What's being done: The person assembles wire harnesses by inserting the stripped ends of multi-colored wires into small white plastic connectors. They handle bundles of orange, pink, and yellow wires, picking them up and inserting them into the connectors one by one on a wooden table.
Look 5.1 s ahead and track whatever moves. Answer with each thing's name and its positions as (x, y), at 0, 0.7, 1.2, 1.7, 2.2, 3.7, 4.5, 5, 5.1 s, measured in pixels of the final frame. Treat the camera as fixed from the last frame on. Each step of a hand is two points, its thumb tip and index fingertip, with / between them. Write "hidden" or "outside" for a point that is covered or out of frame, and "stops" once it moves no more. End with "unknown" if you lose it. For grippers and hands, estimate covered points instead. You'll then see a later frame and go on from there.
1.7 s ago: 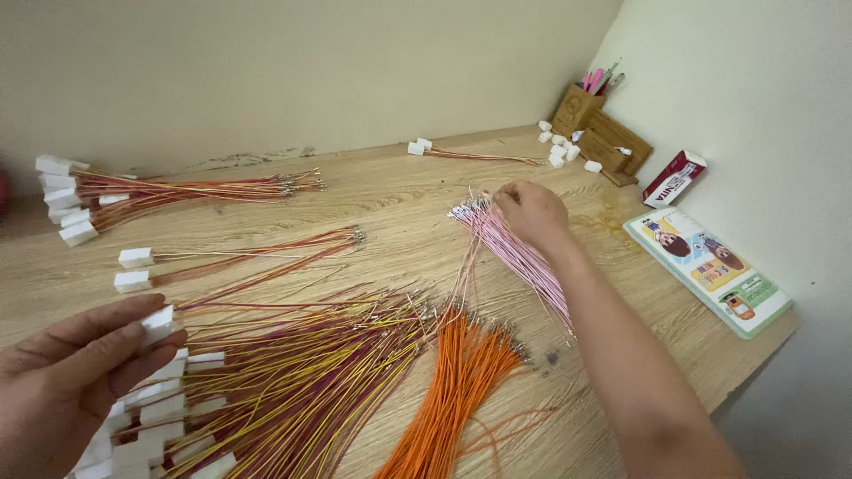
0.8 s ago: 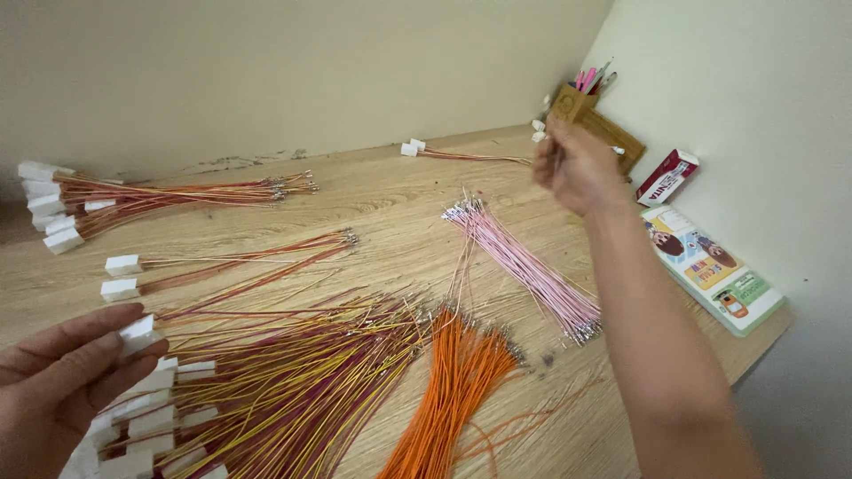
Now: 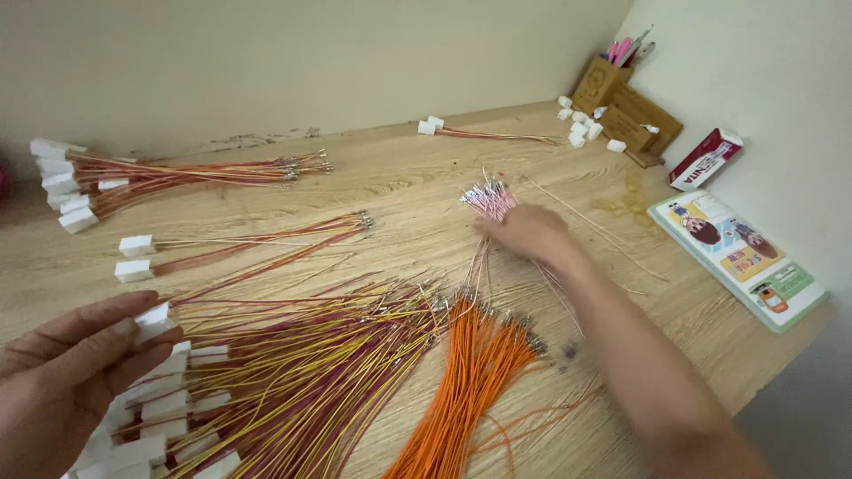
white connector with orange and red wires: (245, 275) (248, 277) (249, 275) (249, 273) (251, 273) (251, 268) (207, 294) (200, 294) (199, 294)
small bunch of pale peach wires: (479, 259) (513, 230) (507, 218) (578, 202) (583, 224) hidden hidden hidden hidden
left hand: (125, 329)/(151, 303) (127, 325)/(153, 301) (125, 325)/(155, 296) (128, 324)/(151, 299) (132, 329)/(156, 299) (151, 338)/(171, 310) (155, 318)/(179, 291) (146, 316)/(171, 288) (144, 313)/(170, 285)
right hand: (472, 222)/(513, 250) (510, 200)/(511, 208) (498, 211)/(496, 215) (548, 179)/(545, 190) (543, 207)/(551, 216) (586, 168)/(578, 179) (215, 311)/(215, 309) (217, 301)/(221, 305) (218, 303)/(222, 305)

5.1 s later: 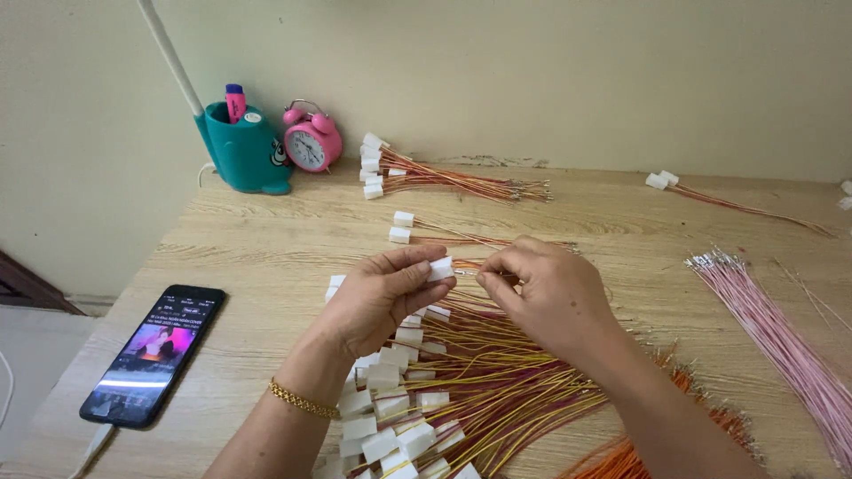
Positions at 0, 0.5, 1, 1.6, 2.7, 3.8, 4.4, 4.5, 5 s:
white connector with orange and red wires: (463, 265) (465, 264) (463, 266) (464, 270) (484, 226) (489, 206) stops
bundle of orange wires: (626, 455) (626, 455) (626, 455) (626, 455) (626, 455) (626, 455) (626, 455) outside outside
left hand: (428, 265)/(442, 252) (434, 267)/(447, 252) (434, 268)/(446, 252) (443, 270)/(453, 255) (396, 218)/(406, 213) (385, 272)/(392, 265) (420, 291)/(413, 252) (448, 322)/(448, 277) (473, 399)/(492, 341)
right hand: (485, 275)/(483, 278) (482, 269)/(480, 270) (476, 272)/(473, 276) (477, 280)/(476, 283) (568, 223)/(572, 228) (550, 242)/(542, 230) outside/(653, 443) outside/(631, 446) outside/(603, 470)

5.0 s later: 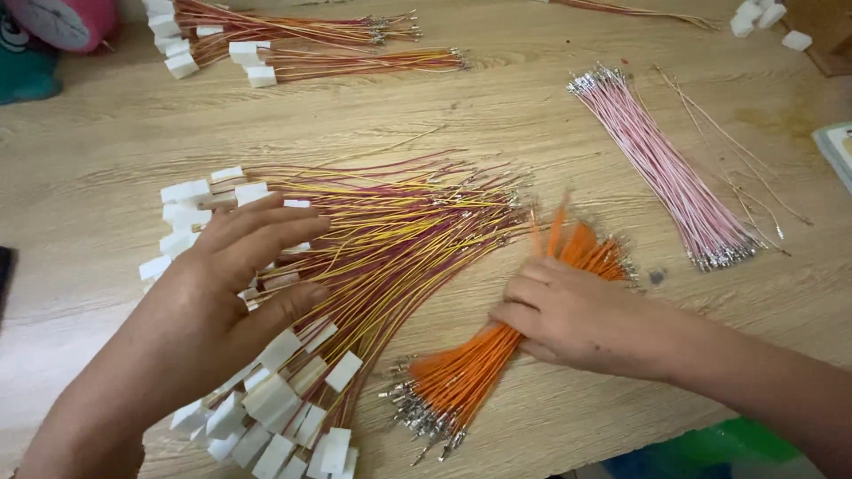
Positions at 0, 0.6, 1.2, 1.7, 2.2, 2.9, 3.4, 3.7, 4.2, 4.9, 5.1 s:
bundle of orange wires: (503, 335) (518, 341) (541, 316) (651, 60) outside outside outside outside (809, 160) (709, 185) (688, 177)
pile of yellow and maroon wires with white connectors: (343, 273) (343, 273) (343, 273) (320, 264) (313, 247) (316, 252) (312, 252) (286, 283) stops
left hand: (317, 296)/(328, 225) (361, 427)/(340, 360) (348, 441)/(329, 304) (468, 328)/(489, 262) (472, 271)/(499, 246) (505, 230)/(489, 240) (444, 208)/(434, 206) (524, 149)/(507, 87) outside (593, 121)/(595, 101) (594, 102)/(591, 85)
right hand: (510, 345)/(490, 314) (515, 332)/(514, 331) (555, 322)/(538, 325) (598, 128)/(601, 150) outside outside outside outside (687, 90)/(627, 121) (599, 151)/(576, 189) (582, 155)/(567, 196)

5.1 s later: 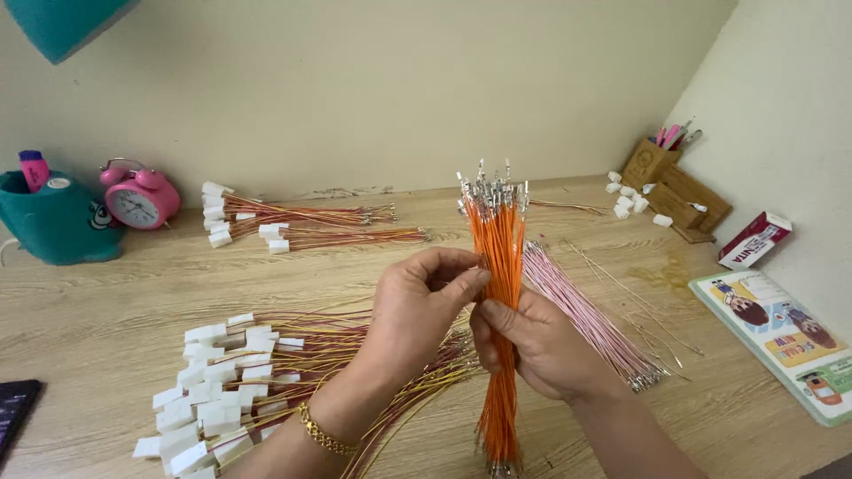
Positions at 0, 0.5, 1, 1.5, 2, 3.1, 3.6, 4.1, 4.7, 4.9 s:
bundle of orange wires: (502, 317) (497, 314) (513, 316) (496, 312) (502, 328) (522, 349) (537, 363) (493, 266) (451, 260) (405, 234)
left hand: (486, 275)/(484, 265) (478, 263)/(471, 270) (492, 437)/(484, 441) (492, 279)/(480, 273) (463, 223)/(465, 159) (567, 279)/(566, 328) (574, 299)/(567, 318) (524, 106)/(517, 156) (430, 155)/(457, 183) (346, 119)/(375, 148)
right hand: (486, 305)/(482, 331) (480, 303)/(476, 326) (497, 281)/(494, 294) (469, 308)/(481, 325) (479, 318)/(488, 339) outside/(761, 62) (502, 276)/(447, 247) (517, 320)/(441, 277) (445, 323)/(441, 308) (476, 340)/(455, 328)

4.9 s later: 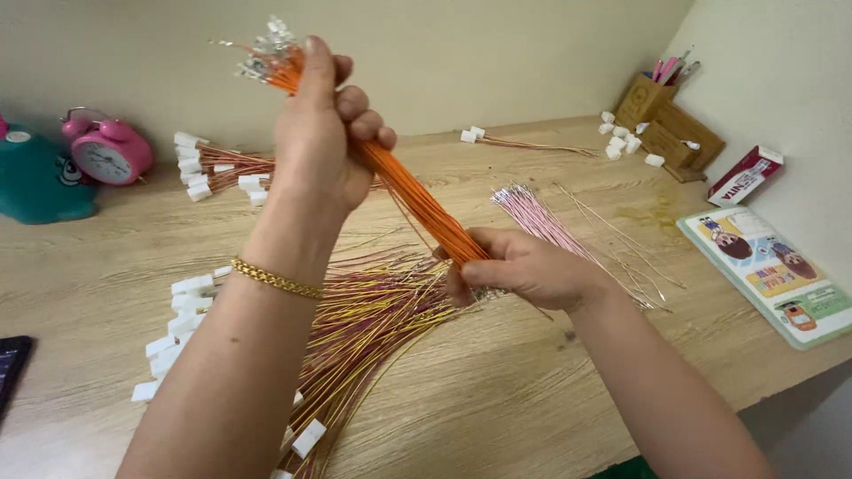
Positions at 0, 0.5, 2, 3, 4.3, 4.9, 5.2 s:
bundle of orange wires: (383, 166) (334, 146) (353, 180) (387, 189) (416, 206) (462, 216) (469, 227)
left hand: (310, 35)/(346, 71) (229, 10)/(278, 38) (241, 107)/(276, 112) (319, 136)/(351, 140) (368, 137)/(396, 147) (492, 160)/(508, 193) (509, 156)/(523, 187)
right hand: (461, 273)/(441, 264) (517, 260)/(470, 270) (460, 329)/(449, 316) (422, 223)/(420, 226) (430, 228)/(441, 232) outside outside

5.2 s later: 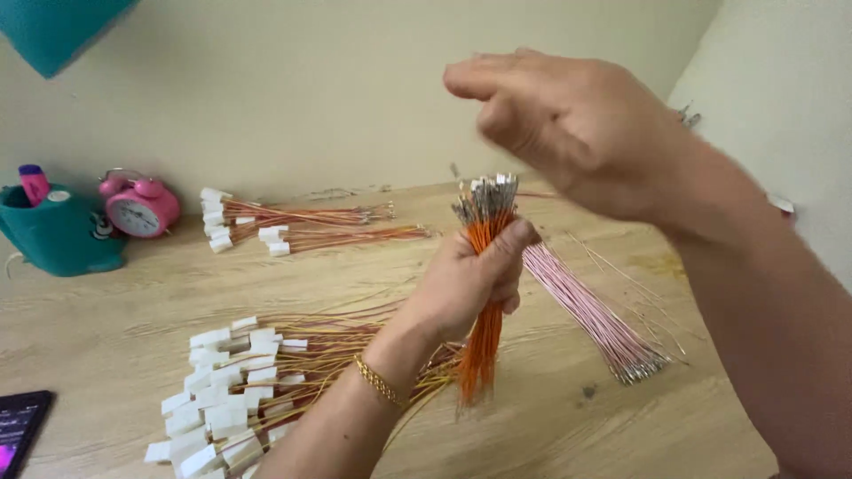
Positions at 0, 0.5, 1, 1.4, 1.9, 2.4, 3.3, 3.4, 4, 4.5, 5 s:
bundle of orange wires: (487, 290) (514, 287) (514, 287) (511, 283) (522, 286) (524, 270) (513, 297) (516, 298) (529, 316) (507, 318) (488, 307)
bundle of pink wires: (586, 310) (586, 310) (586, 310) (586, 310) (586, 310) (586, 310) (586, 310) (586, 310) (572, 281) (581, 292) (581, 292)
pile of yellow and maroon wires with white connectors: (313, 373) (313, 373) (313, 373) (313, 373) (313, 373) (313, 373) (313, 373) (313, 373) (313, 373) (313, 373) (335, 393)
left hand: (525, 225)/(538, 251) (557, 203)/(541, 220) (534, 192)/(515, 229) (497, 168)/(520, 207) (503, 168)/(525, 209) (510, 151)/(506, 204) (496, 248)/(470, 258) (496, 252)/(469, 250) (498, 246)/(464, 231) (274, 271)/(262, 246) (235, 319)/(252, 312)
right hand: (494, 113)/(451, 86) (500, 116)/(471, 91) (473, 149)/(480, 144) (505, 114)/(505, 118) (494, 148)/(505, 137) (574, 112)/(548, 100) (551, 367)/(539, 339) (538, 355)/(540, 330) (544, 277)/(535, 269) (465, 298)/(451, 284) (348, 338)/(350, 317)

